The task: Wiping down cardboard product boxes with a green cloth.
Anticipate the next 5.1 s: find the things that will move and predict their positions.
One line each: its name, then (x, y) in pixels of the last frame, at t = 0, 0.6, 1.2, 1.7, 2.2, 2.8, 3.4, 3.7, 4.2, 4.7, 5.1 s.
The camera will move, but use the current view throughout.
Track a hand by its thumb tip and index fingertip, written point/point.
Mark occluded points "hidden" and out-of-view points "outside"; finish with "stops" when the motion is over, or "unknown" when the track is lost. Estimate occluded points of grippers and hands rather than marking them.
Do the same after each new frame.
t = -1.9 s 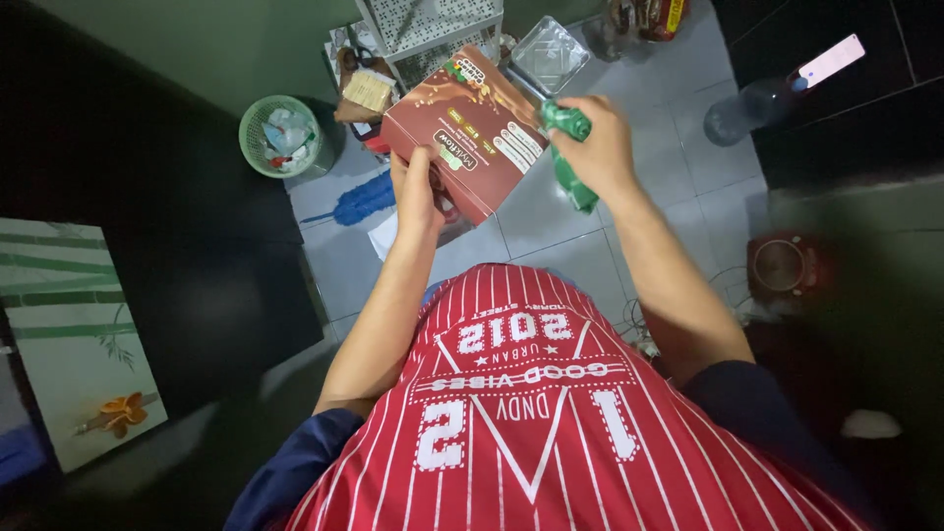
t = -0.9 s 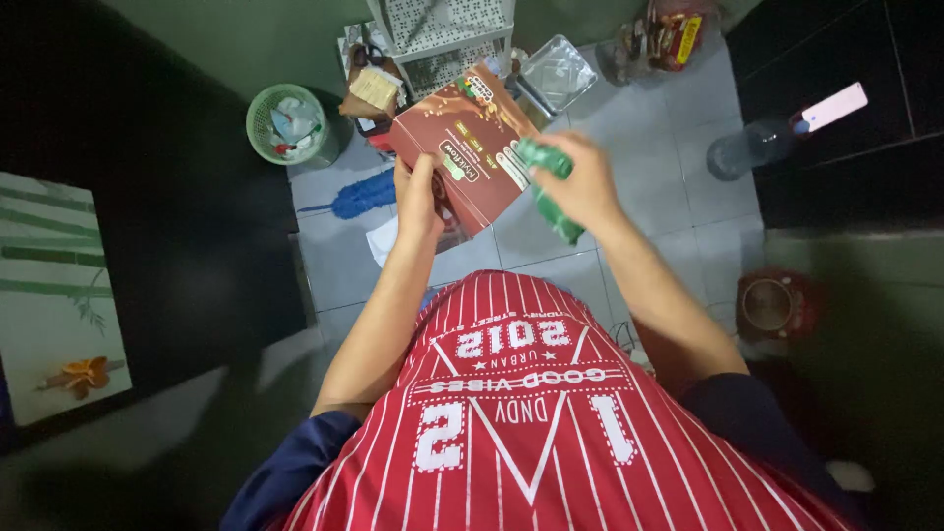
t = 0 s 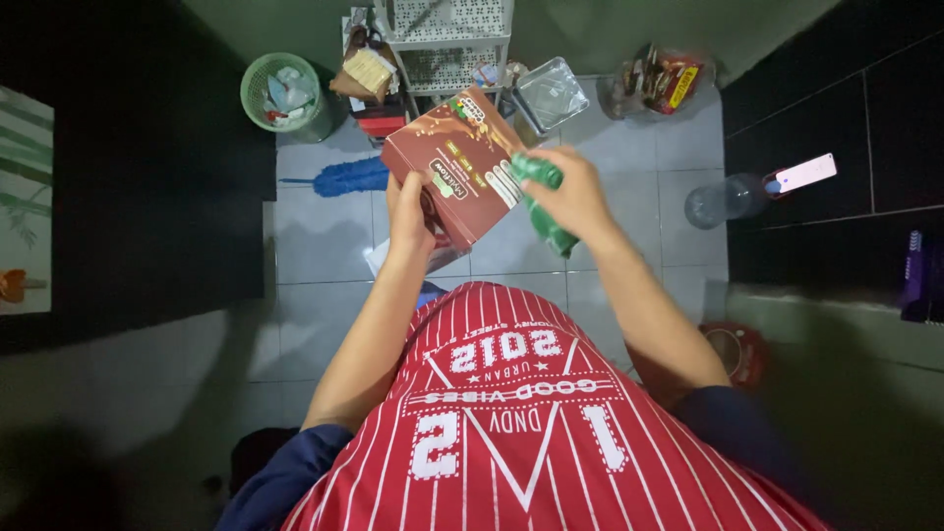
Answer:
brown cardboard product box: (459, 165) (450, 161) (407, 156) (383, 153) (368, 144) (376, 136) (403, 140) (412, 133) (438, 138) (454, 151) (431, 150)
green checked cloth: (543, 199) (511, 217) (468, 198) (467, 187) (453, 176) (451, 178) (471, 177) (482, 161) (513, 167) (538, 179) (511, 187)
white plastic bag with a brush: (386, 258) (373, 245) (328, 241) (294, 235) (278, 224) (283, 211) (325, 220) (331, 223) (367, 226) (379, 232) (346, 226)
left hand: (423, 172)/(418, 156) (416, 171)/(410, 155) (373, 162)/(371, 148) (348, 156)/(346, 144) (328, 146)/(329, 136) (343, 138)/(344, 122) (372, 139)/(370, 128) (384, 137)/(379, 126) (409, 144)/(403, 130) (423, 155)/(416, 142) (399, 154)/(396, 137)
right hand: (524, 188)/(528, 156) (502, 205)/(501, 171) (453, 196)/(452, 161) (444, 180)/(447, 146) (433, 164)/(438, 131) (435, 163)/(440, 133) (455, 163)/(458, 130) (468, 154)/(466, 121) (500, 157)/(498, 128) (521, 169)/(525, 143) (495, 174)/(499, 148)

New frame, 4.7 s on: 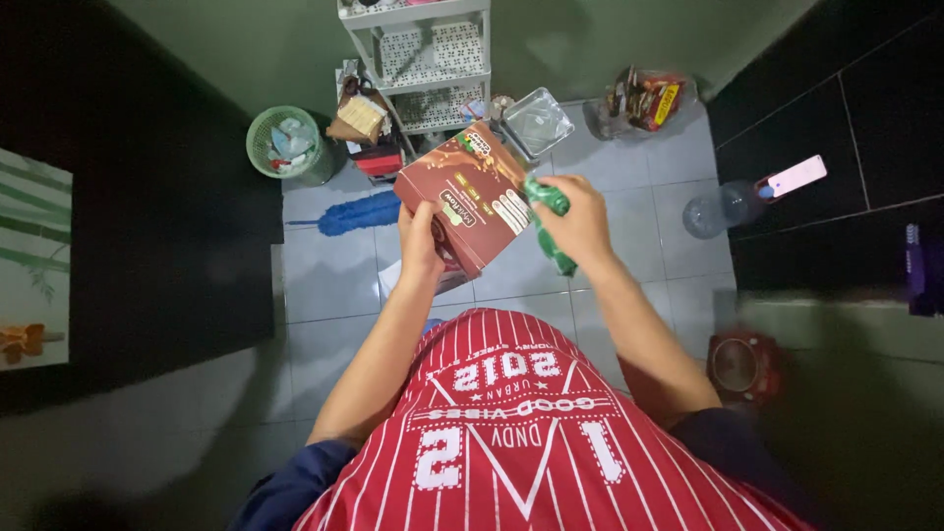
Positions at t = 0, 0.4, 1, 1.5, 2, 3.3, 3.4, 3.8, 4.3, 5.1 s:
brown cardboard product box: (465, 196) (443, 197) (400, 200) (406, 200) (428, 220) (455, 220) (450, 217) (448, 223) (445, 220) (441, 236)
green checked cloth: (549, 221) (522, 230) (483, 229) (490, 227) (490, 240) (473, 257) (491, 232) (463, 244) (473, 244) (446, 271)
white plastic bag with a brush: (395, 279) (364, 276) (320, 275) (303, 282) (341, 270) (376, 287) (374, 288) (369, 293) (366, 283) (334, 273)
left hand: (435, 203)/(428, 189) (412, 204)/(409, 187) (369, 203)/(370, 189) (368, 209)/(368, 192) (397, 221)/(397, 208) (421, 226)/(422, 210) (419, 227)/(419, 211) (419, 233)/(414, 214) (415, 229)/(415, 214) (404, 230)/(412, 216)
right hand: (532, 213)/(534, 188) (506, 219)/(509, 194) (463, 217)/(472, 189) (471, 215)/(481, 189) (476, 215)/(489, 189) (467, 244)/(459, 212) (482, 218)/(480, 187) (459, 231)/(453, 202) (471, 227)/(474, 199) (438, 251)/(445, 224)

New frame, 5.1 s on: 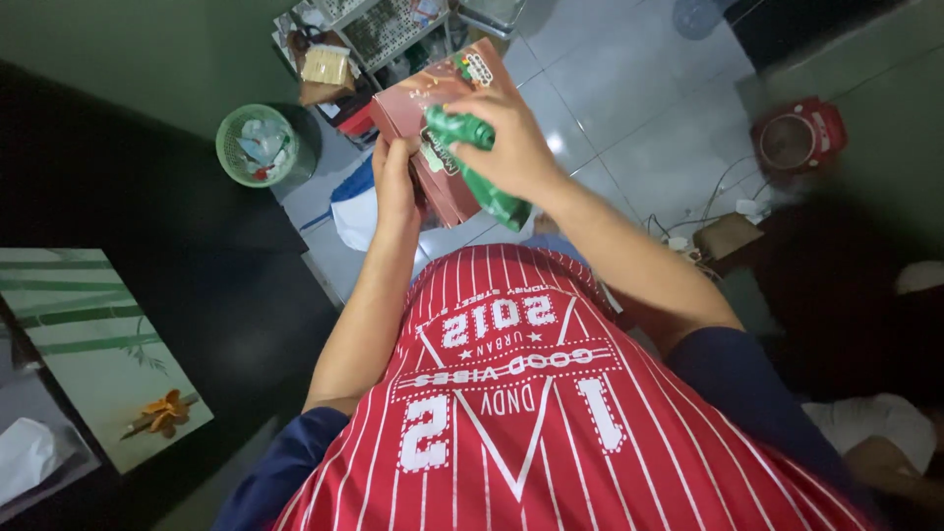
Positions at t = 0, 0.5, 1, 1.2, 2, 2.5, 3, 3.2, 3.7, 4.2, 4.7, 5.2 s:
brown cardboard product box: (450, 130) (472, 128) (508, 116) (514, 103) (485, 93) (480, 88) (481, 106) (487, 117) (495, 133) (493, 110) (487, 85) (492, 79)
green checked cloth: (476, 164) (588, 163) (612, 154) (625, 134) (505, 135) (500, 160) (521, 138) (544, 96) (536, 83) (576, 84) (590, 88) (593, 72)
white plastic bag with a brush: (357, 218) (376, 212) (396, 164) (403, 153) (387, 172) (387, 163) (382, 169) (383, 173) (390, 158) (381, 164) (402, 172) (411, 175)
left hand: (408, 140)/(409, 121) (415, 136)/(420, 118) (467, 100)/(458, 77) (473, 95)/(466, 80) (446, 103)/(441, 83) (434, 95)/(436, 81) (446, 106)/(446, 91) (451, 112)/(453, 93) (462, 121)/(461, 95) (458, 106)/(456, 85) (451, 88)/(449, 71) (456, 85)/(454, 74)
right hand: (458, 145)/(454, 109) (556, 124)/(541, 98) (582, 111)/(559, 92) (593, 94)/(572, 67) (499, 151)/(481, 106) (495, 177)/(476, 134) (505, 140)/(498, 95) (527, 85)/(523, 44) (519, 69)/(514, 24) (555, 73)/(556, 29) (566, 80)/(565, 34) (565, 65)/(564, 18)

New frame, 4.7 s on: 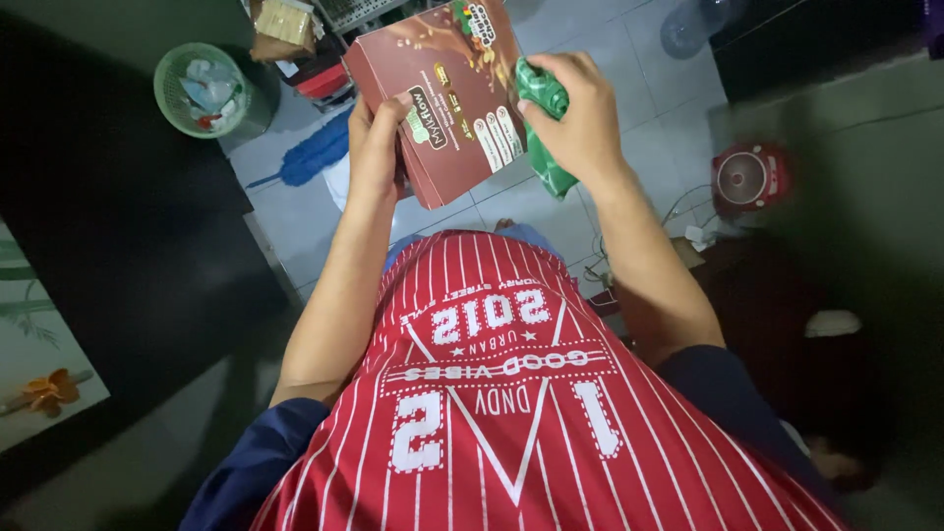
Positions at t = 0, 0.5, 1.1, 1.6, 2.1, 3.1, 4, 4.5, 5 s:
brown cardboard product box: (441, 100) (448, 94) (429, 75) (383, 33) (342, 21) (321, 46) outside outside outside
green checked cloth: (544, 124) (548, 109) (480, 74) (407, 34) (365, 52) (316, 16) (402, 4) (414, 19) (416, 9)
white plastic bag with a brush: (339, 180) (350, 183) (353, 167) (308, 161) (251, 125) (214, 136) (255, 132) (263, 120) (280, 127)
left hand: (401, 99)/(402, 78) (407, 96)/(408, 81) (398, 87)/(392, 67) (348, 44)/(340, 26) (306, 24)/(305, 7) (286, 39)/(288, 20) (277, 3)/outside outside outside
right hand: (522, 111)/(525, 66) (522, 97)/(526, 48) (460, 76)/(440, 23) (384, 37)/outside (349, 53)/outside (294, 10)/outside outside (387, 11)/outside outside

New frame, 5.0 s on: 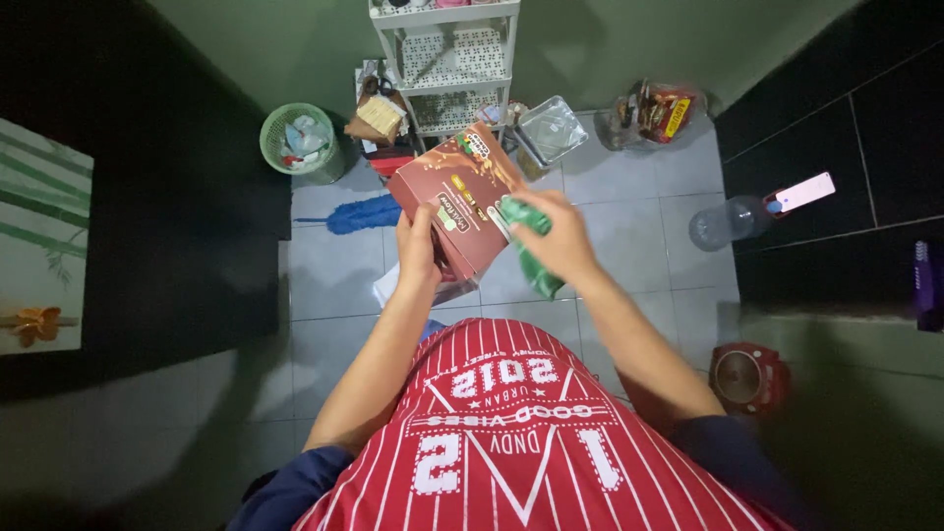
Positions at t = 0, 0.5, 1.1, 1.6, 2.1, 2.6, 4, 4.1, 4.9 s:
brown cardboard product box: (459, 199) (453, 189) (437, 182) (435, 185) (455, 198) (497, 222) (551, 310) (548, 313) (531, 314)
green checked cloth: (531, 243) (523, 238) (461, 250) (476, 250) (502, 264) (526, 291) (643, 301) (639, 307) (609, 298)
white plastic bag with a brush: (391, 286) (377, 271) (341, 265) (339, 266) (361, 272) (409, 292) (476, 259) (479, 250) (464, 249)
left hand: (428, 204)/(429, 192) (420, 192)/(423, 185) (399, 185)/(403, 174) (397, 186)/(402, 175) (420, 201)/(424, 192) (459, 224)/(465, 211) (531, 297)/(538, 272) (528, 304)/(538, 276) (509, 297)/(518, 276)
right hand: (512, 229)/(515, 197) (508, 229)/(511, 198) (453, 250)/(454, 216) (465, 240)/(470, 206) (490, 255)/(498, 223) (519, 293)/(523, 258) (608, 286)/(600, 238) (592, 295)/(583, 248) (572, 314)/(555, 267)

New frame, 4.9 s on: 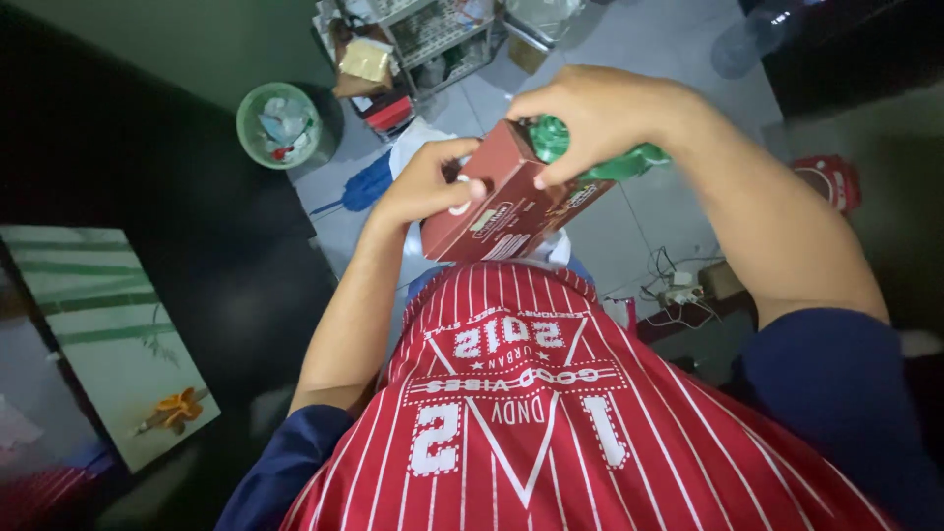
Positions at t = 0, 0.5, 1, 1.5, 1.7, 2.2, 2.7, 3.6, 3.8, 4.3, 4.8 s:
brown cardboard product box: (509, 199) (530, 29) outside (501, 14) (495, 19) (506, 25) (480, 29) outside outside outside (483, 19)
green checked cloth: (590, 153) (658, 16) outside outside outside outside outside (610, 34) (595, 37) (625, 14) (538, 44)
white plastic bag with a brush: (416, 148) (388, 113) (422, 94) (468, 109) (443, 89) (366, 113) (549, 111) (387, 125) (388, 122) (410, 90) (414, 65)
left hand: (480, 188)/(489, 162) (365, 72)/(407, 74) (386, 87)/(400, 86) (416, 42)/(437, 44) (412, 45)/(432, 49) (401, 33)/(456, 58) (452, 36)/(502, 33) (443, 45)/(419, 29) (441, 49)/(413, 35) (424, 62)/(432, 59) (409, 66)/(418, 70)
right hand: (550, 186)/(520, 135) (601, 19)/outside outside (558, 7)/outside (552, 9)/outside outside outside (558, 31)/outside (542, 19)/outside outside (506, 14)/(523, 19)

